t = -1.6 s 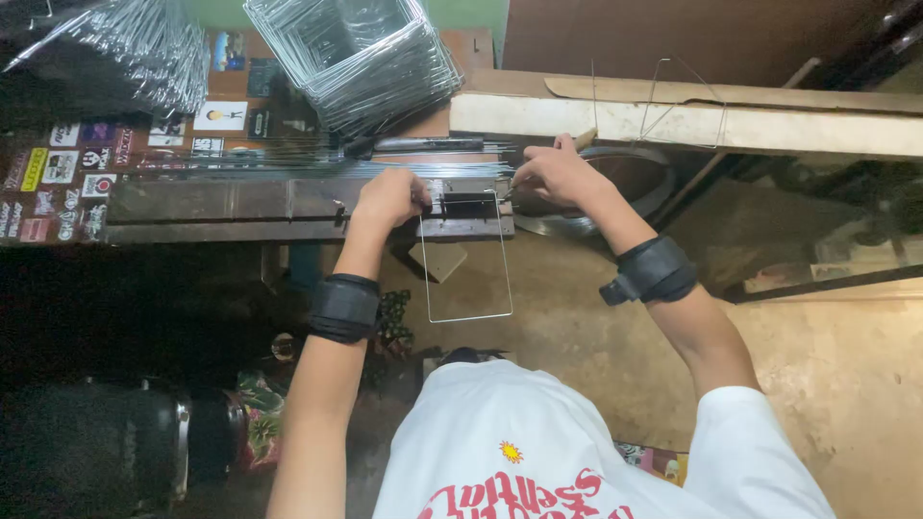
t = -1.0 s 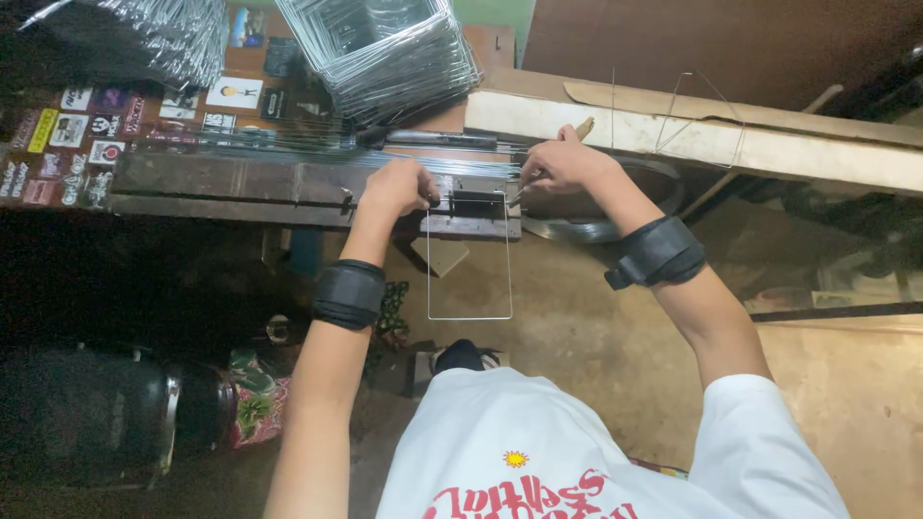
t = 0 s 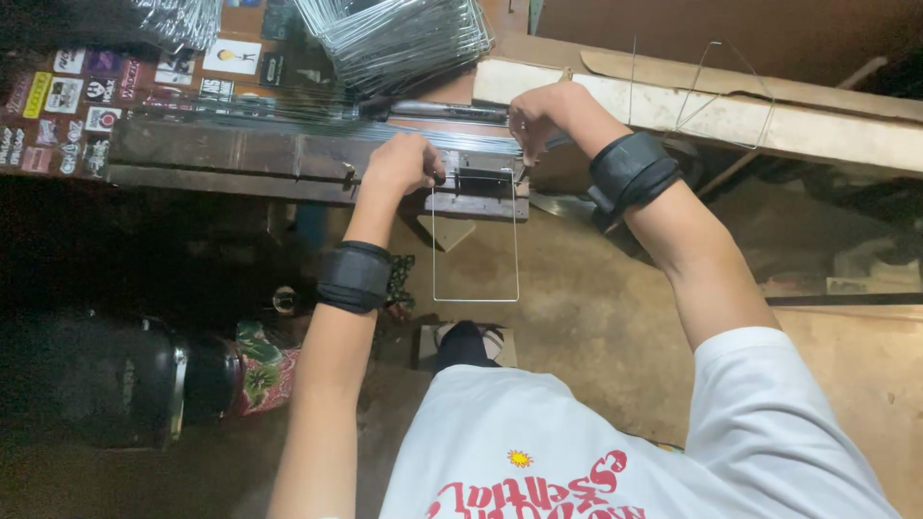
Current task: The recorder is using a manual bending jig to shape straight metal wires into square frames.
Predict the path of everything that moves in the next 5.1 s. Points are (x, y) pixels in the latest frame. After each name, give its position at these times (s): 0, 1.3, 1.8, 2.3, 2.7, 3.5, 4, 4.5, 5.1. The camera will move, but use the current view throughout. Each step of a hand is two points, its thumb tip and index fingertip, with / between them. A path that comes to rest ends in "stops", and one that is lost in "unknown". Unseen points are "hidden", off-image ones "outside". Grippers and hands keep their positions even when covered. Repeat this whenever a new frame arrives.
square wire frame: (475, 238) (480, 233) (482, 236) (480, 234) (478, 230) (481, 226) (477, 227) (480, 224) (471, 205)
small metal bending tool: (548, 115) (564, 198) (573, 213) (571, 212) (566, 200) (540, 219) (534, 217) (553, 212) (545, 207)
left hand: (429, 185)/(438, 173) (432, 186)/(441, 172) (433, 187)/(443, 173) (432, 183)/(442, 173) (433, 179)/(441, 167) (435, 179)/(436, 164) (436, 177)/(439, 165) (450, 172)/(445, 164) (452, 154)/(447, 146)
right hand: (534, 166)/(535, 151) (538, 194)/(557, 195) (537, 197)/(552, 201) (532, 196)/(551, 201) (539, 204)/(545, 211) (518, 225)/(525, 197) (514, 225)/(519, 195) (520, 223)/(530, 178) (521, 200)/(519, 167)

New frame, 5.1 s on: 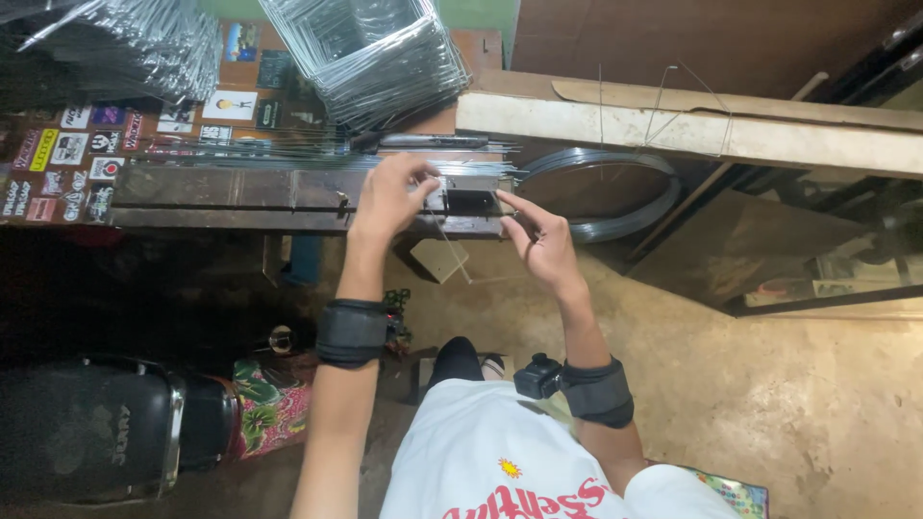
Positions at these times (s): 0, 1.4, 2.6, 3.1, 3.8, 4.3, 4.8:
square wire frame: (459, 228) (417, 184) (412, 170) (423, 198) (425, 171) (409, 182) (431, 207)
small metal bending tool: (528, 226) (516, 179) (513, 190) (476, 203) (516, 192) (493, 198) (481, 195)
left hand: (439, 181)/(434, 174) (357, 114)/(365, 148) (339, 118)/(351, 131) (420, 139)/(417, 136) (367, 125)/(367, 115) (354, 119)/(358, 155) (435, 211)/(403, 203)
right hand: (505, 221)/(501, 190) (495, 162)/(497, 146) (487, 179)/(484, 167) (453, 207)/(442, 195) (491, 179)/(487, 162) (474, 182)/(467, 168) (472, 189)/(467, 179)

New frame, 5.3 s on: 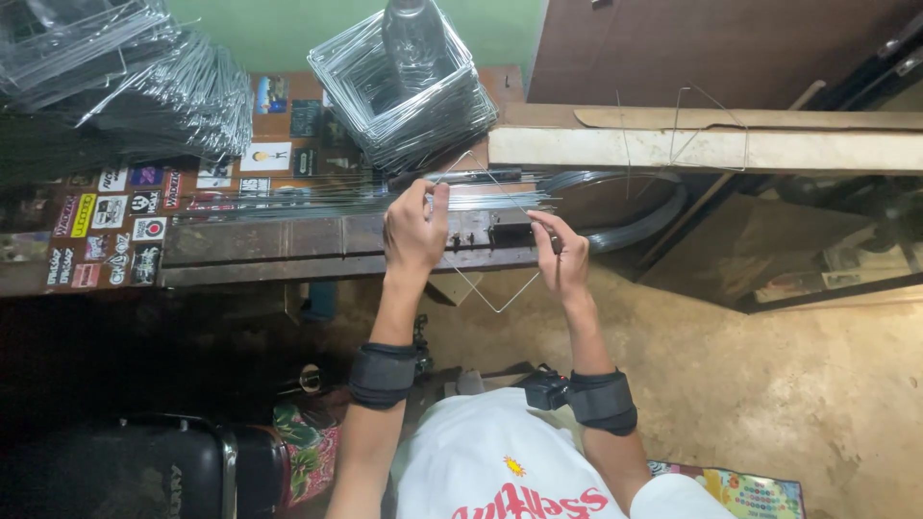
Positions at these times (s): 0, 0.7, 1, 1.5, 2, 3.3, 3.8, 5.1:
square wire frame: (483, 234) (486, 229) (488, 232) (486, 227) (469, 190) (403, 81) (403, 81) hidden
small metal bending tool: (555, 241) (562, 250) (568, 249) (567, 248) (563, 241) (506, 50) (496, 162) (491, 187)
left hand: (446, 185)/(436, 193) (424, 209)/(424, 192) (425, 215)/(429, 201) (419, 205)/(424, 191) (393, 194)/(395, 180) (360, 151)/(337, 123) (399, 181)/(393, 167) (415, 192)/(413, 183)
right hand: (537, 225)/(532, 212) (542, 221)/(539, 216) (547, 220)/(542, 215) (545, 225)/(538, 220) (544, 227)/(540, 210) (493, 47)/(501, 44) (491, 167)/(496, 165) (490, 198)/(488, 190)

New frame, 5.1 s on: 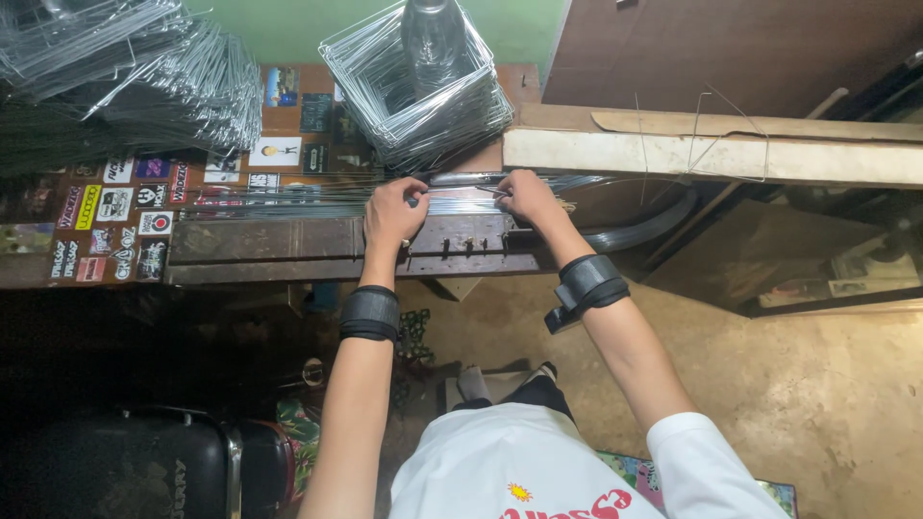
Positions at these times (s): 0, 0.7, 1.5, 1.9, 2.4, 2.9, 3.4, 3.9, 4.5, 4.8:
small metal bending tool: (500, 190) (499, 186) (571, 170) (630, 221) (587, 233) (614, 238) (618, 239) (592, 231) stops
straight metal wire: hidden (457, 189) (479, 170) (499, 224) (496, 231) (555, 237) (571, 240) (559, 236) stops
left hand: (426, 195)/(424, 186) (426, 195)/(425, 187) (415, 179)/(390, 148) (390, 205)/(366, 177) (395, 221)/(382, 201) (356, 238)/(341, 223) (368, 237)/(360, 224) (392, 239)/(389, 235) (411, 239)/(410, 233) (413, 237)/(411, 234)
right hand: (500, 201)/(498, 193) (502, 195)/(499, 188) (566, 169)/(570, 166) (619, 208)/(627, 218) (571, 222)/(581, 223) (581, 240)/(587, 236) (586, 240)/(592, 237) (563, 237)/(569, 232) stops

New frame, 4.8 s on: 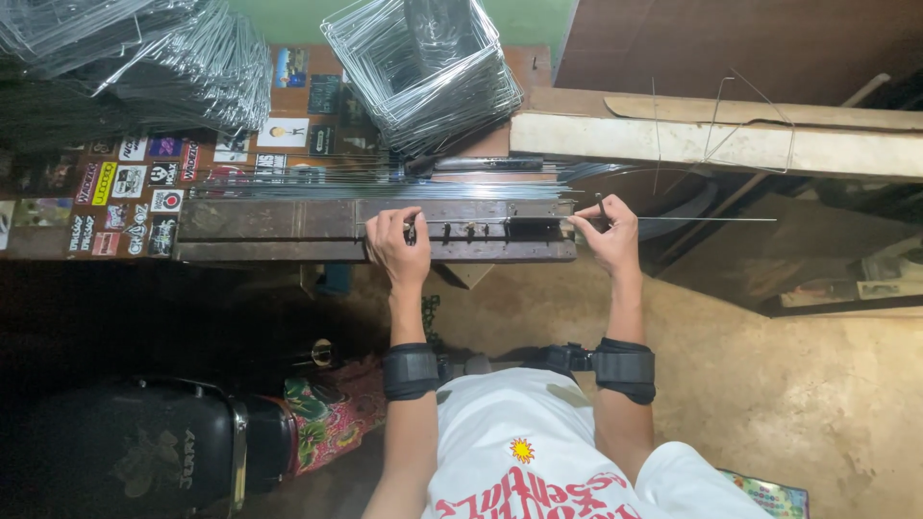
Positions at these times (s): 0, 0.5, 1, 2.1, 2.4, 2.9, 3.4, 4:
small metal bending tool: (601, 213) (608, 212) (599, 218) (591, 224) (591, 227) (593, 232) stops
right hand: (571, 219)/(579, 214) (576, 217)/(585, 213) (574, 218)/(582, 212) (575, 222)/(578, 215) (573, 224)/(577, 214) (578, 226)/(586, 216) (575, 231)/(583, 217) (587, 230)/(589, 217)

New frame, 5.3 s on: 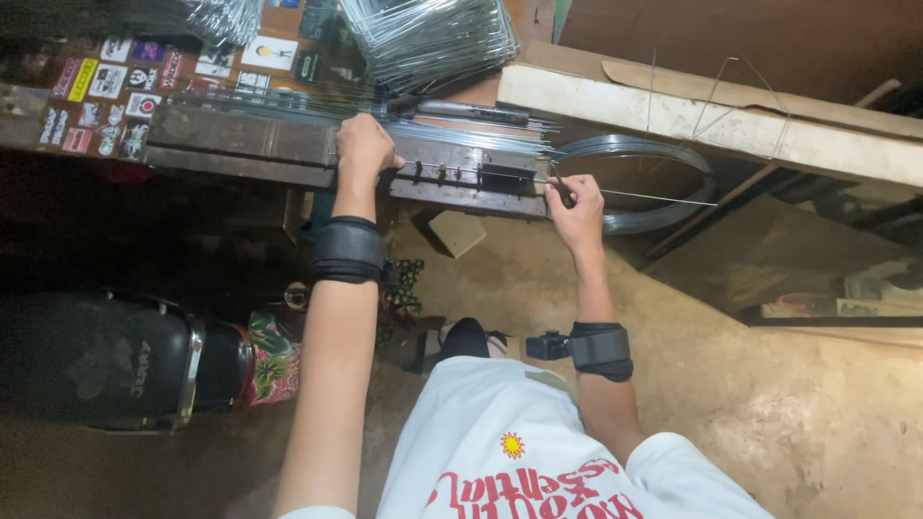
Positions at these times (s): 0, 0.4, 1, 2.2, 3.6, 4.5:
small metal bending tool: (562, 190) (558, 192) (564, 192) (592, 152) (558, 122) (560, 125)
straight metal wire: (522, 179) (514, 177) (512, 181) (516, 181) (502, 185) (506, 183)
right hand: (547, 187)/(551, 179) (545, 193)/(549, 178) (549, 194)/(559, 177) (551, 178)/(561, 177) (533, 178)/(542, 159) (535, 174)/(544, 154)

